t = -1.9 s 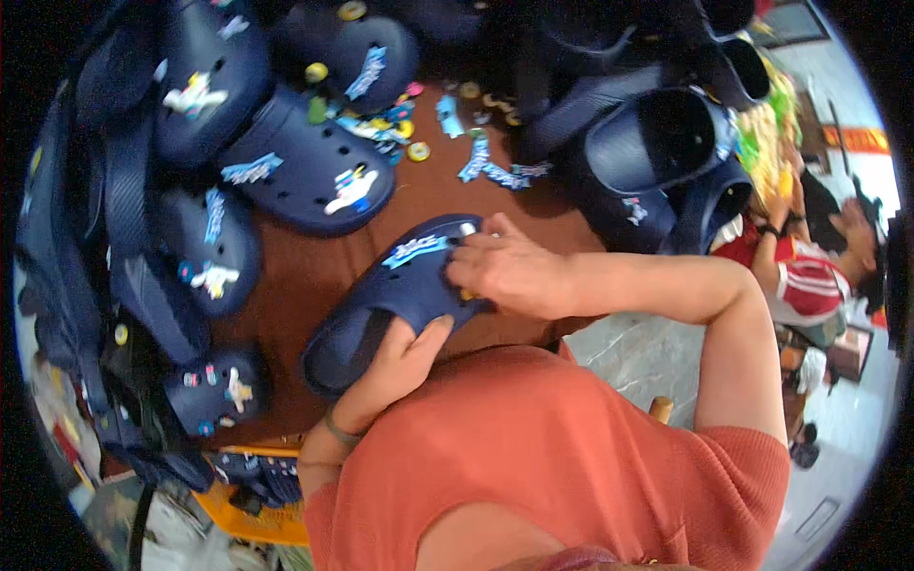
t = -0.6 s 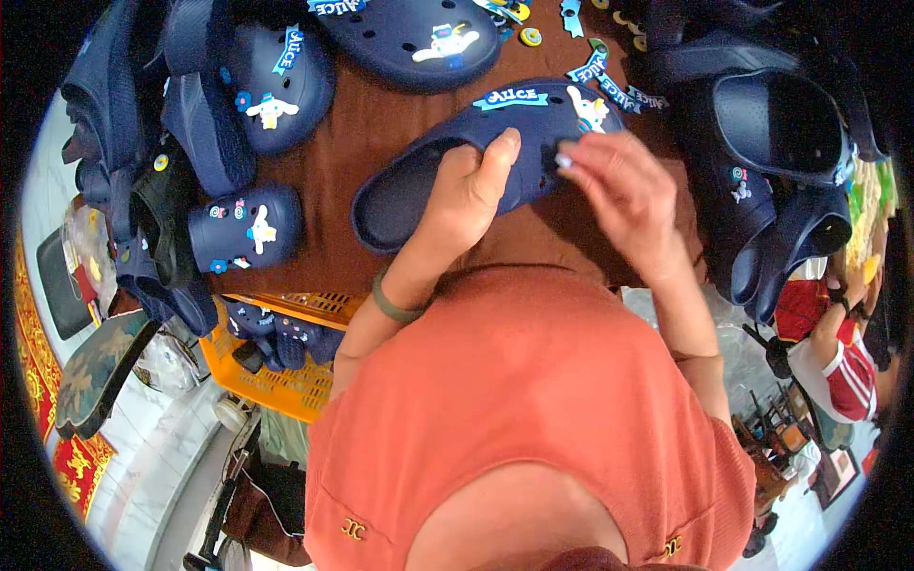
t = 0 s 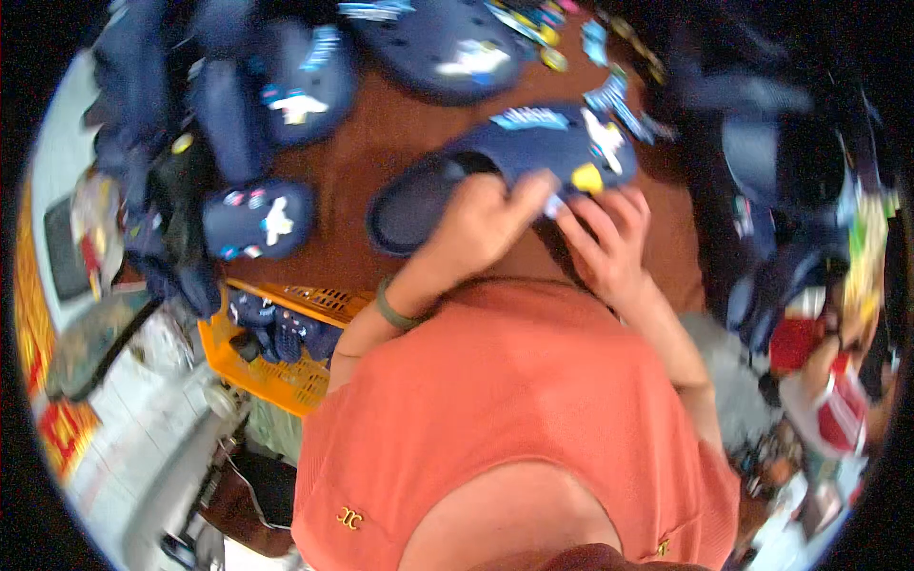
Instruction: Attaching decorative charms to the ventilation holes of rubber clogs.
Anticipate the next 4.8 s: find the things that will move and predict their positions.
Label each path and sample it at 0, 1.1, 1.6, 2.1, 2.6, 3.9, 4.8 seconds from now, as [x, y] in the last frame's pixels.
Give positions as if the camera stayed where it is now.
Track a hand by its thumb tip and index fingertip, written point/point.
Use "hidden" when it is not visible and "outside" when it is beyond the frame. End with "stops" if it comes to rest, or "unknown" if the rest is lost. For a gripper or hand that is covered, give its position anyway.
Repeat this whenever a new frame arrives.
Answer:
navy clog with yellow heart charm: [500, 171] [509, 160] [511, 172] [451, 111] hidden hidden hidden
small lilac charm: [553, 207] hidden hidden [414, 145] hidden hidden hidden
left hand: [549, 197]/[535, 200] [590, 193]/[565, 185] [576, 215]/[553, 191] [417, 206]/[395, 120] unknown
right hand: [575, 236]/[562, 211] [589, 220]/[575, 207] [582, 224]/[568, 214] [577, 227]/[564, 217] [583, 212]/[574, 204] unknown

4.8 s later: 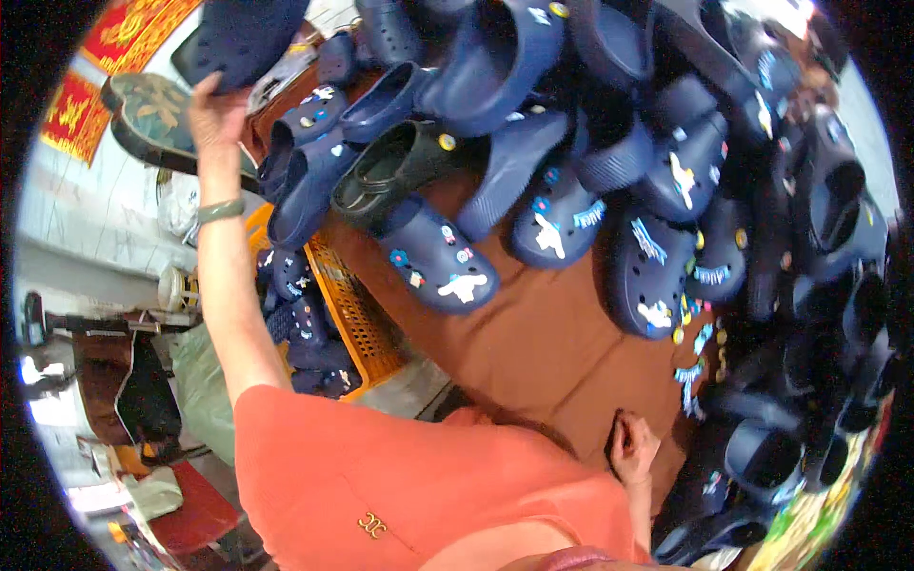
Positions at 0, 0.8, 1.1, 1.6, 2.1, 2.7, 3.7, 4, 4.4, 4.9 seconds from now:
plain navy clog: [243, 36] [592, 401] [598, 401] [587, 390] [544, 431] [544, 431] [570, 378] [575, 385] [574, 390] [580, 394]
left hand: [218, 70]/[222, 51] [646, 383]/[666, 360] [589, 396]/[583, 386] [532, 425]/[525, 416] [501, 523]/[516, 519] [524, 430]/[507, 434] [560, 416]/[566, 397] [584, 420]/[563, 393] [580, 437]/[546, 399] [572, 447]/[565, 404]
right hand: [620, 426]/[623, 416] [625, 418]/[629, 414] [645, 422]/[651, 419] [675, 304]/[682, 286] [681, 391]/[692, 381] [660, 384]/[669, 368] [649, 387]/[654, 381] [649, 389]/[654, 377] [650, 391]/[656, 380] [658, 403]/[663, 387]

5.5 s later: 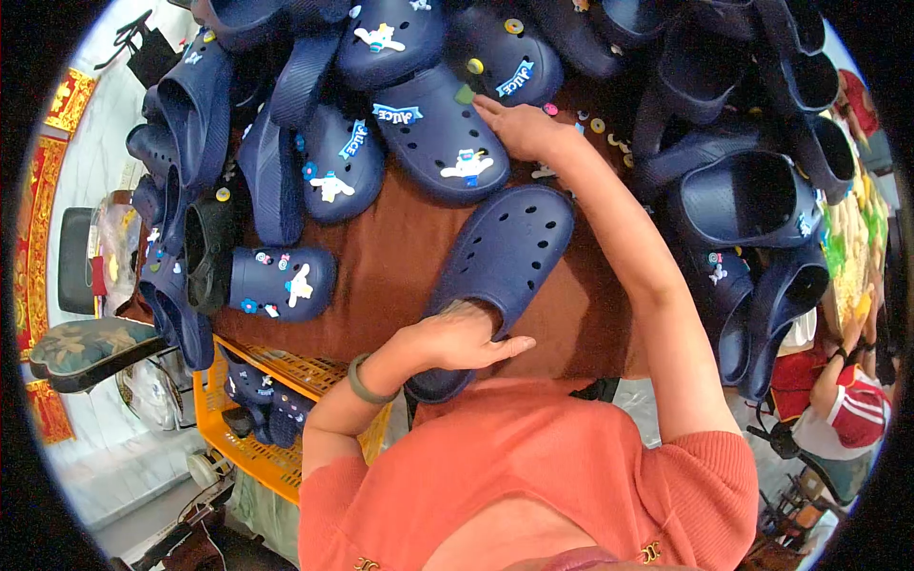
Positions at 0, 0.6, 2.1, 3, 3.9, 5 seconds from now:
navy clog with green charm: [440, 138] [440, 138] [394, 134] [387, 136] [394, 134] [395, 133]
pile of colorful charms: [574, 136] [548, 130] [558, 137] [471, 151] [471, 151] [525, 163]
left hand: [525, 343]/[491, 311] [494, 245]/[493, 246] [412, 228]/[430, 199] [431, 214]/[433, 201] [435, 217]/[444, 200] [431, 210]/[442, 194]
right hand: [500, 131]/[464, 104] [549, 166]/[545, 163] [433, 175]/[417, 146] [479, 124]/[465, 111] [479, 142]/[481, 130] [508, 138]/[521, 117]

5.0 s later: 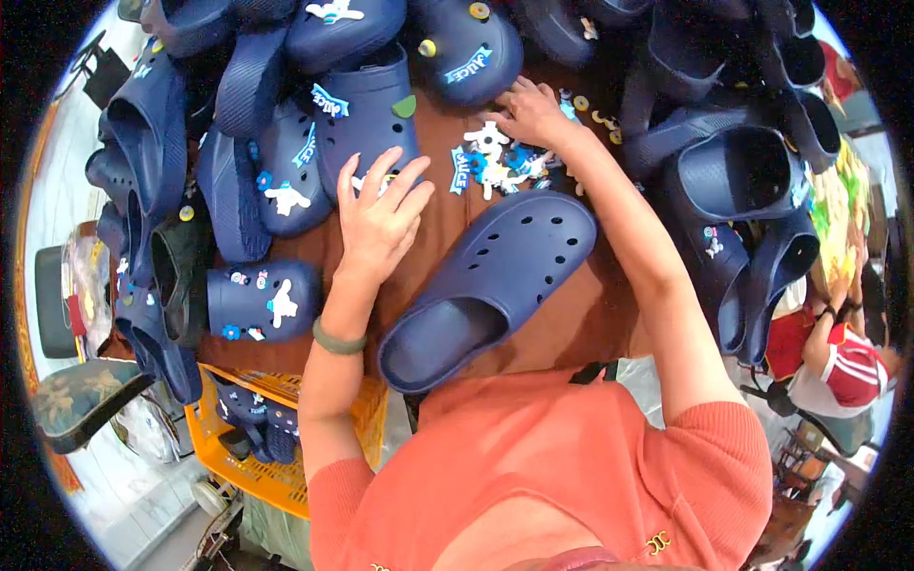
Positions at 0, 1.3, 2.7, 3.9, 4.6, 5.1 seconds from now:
navy clog with green charm: [367, 126] [368, 126] [374, 155] [382, 153] stops
pile of colorful charms: [517, 150] [527, 161] [538, 160] [529, 153] [550, 163] [550, 163]
left hand: [413, 206]/[424, 188] [405, 207]/[426, 187] [410, 197]/[421, 171] [374, 226]/[394, 237] [527, 261]/[528, 284] [532, 252]/[523, 274]
right hand: [485, 122]/[497, 98] [569, 127]/[561, 108] [570, 165]/[574, 140] [568, 170]/[571, 147] [530, 275]/[515, 259] [540, 260]/[536, 241]

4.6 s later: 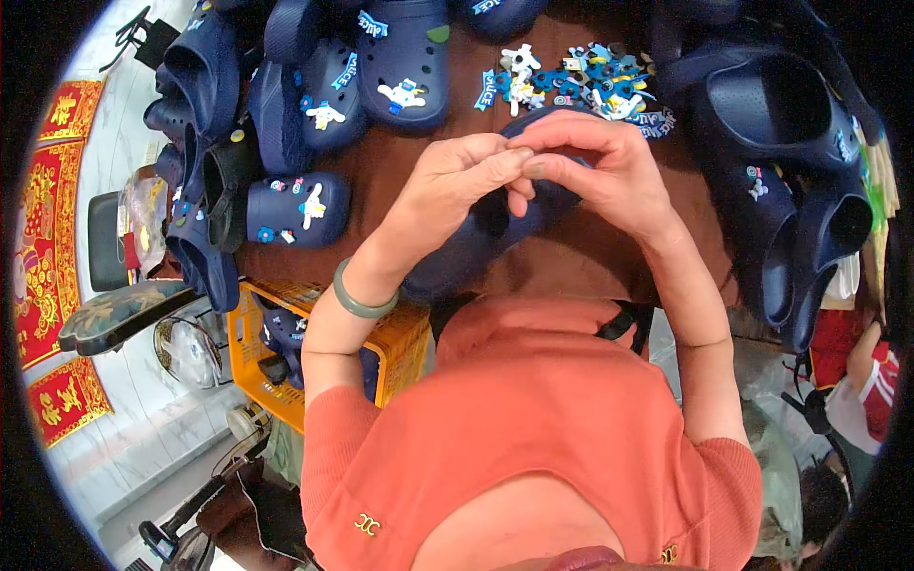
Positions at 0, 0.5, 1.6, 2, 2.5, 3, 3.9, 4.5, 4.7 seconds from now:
left hand: [521, 146]/[531, 179] [527, 139]/[529, 170] [524, 159]/[524, 203] [537, 178]/[529, 213] [542, 170]/[537, 217] [541, 174]/[534, 205] [545, 175]/[530, 185] [529, 169]/[523, 196] [528, 168]/[521, 191]
right hand: [528, 163]/[513, 147] [544, 155]/[537, 133] [542, 177]/[538, 155] [554, 189]/[551, 173] [553, 187]/[542, 161] [559, 184]/[552, 167] [545, 183]/[556, 175] [549, 176]/[552, 163] [541, 178]/[546, 165]

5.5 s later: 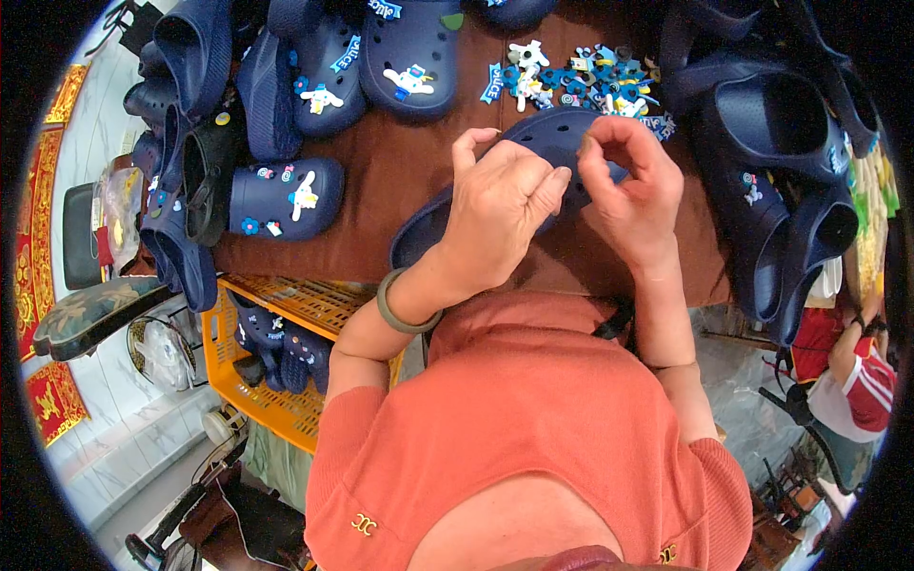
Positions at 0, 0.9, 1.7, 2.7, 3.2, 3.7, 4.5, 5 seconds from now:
left hand: [562, 177]/[545, 194] [551, 163]/[536, 180] [545, 160]/[545, 186] [550, 153]/[552, 176] [557, 160]/[555, 171] [549, 151]/[551, 173] [560, 161]/[555, 166] [548, 140]/[544, 183]
right hand: [584, 147]/[592, 138] [560, 175]/[568, 159] [562, 176]/[572, 160] [563, 160]/[557, 142] [572, 159]/[567, 154] [565, 153]/[553, 145] [573, 172]/[565, 149] [565, 140]/[550, 135]

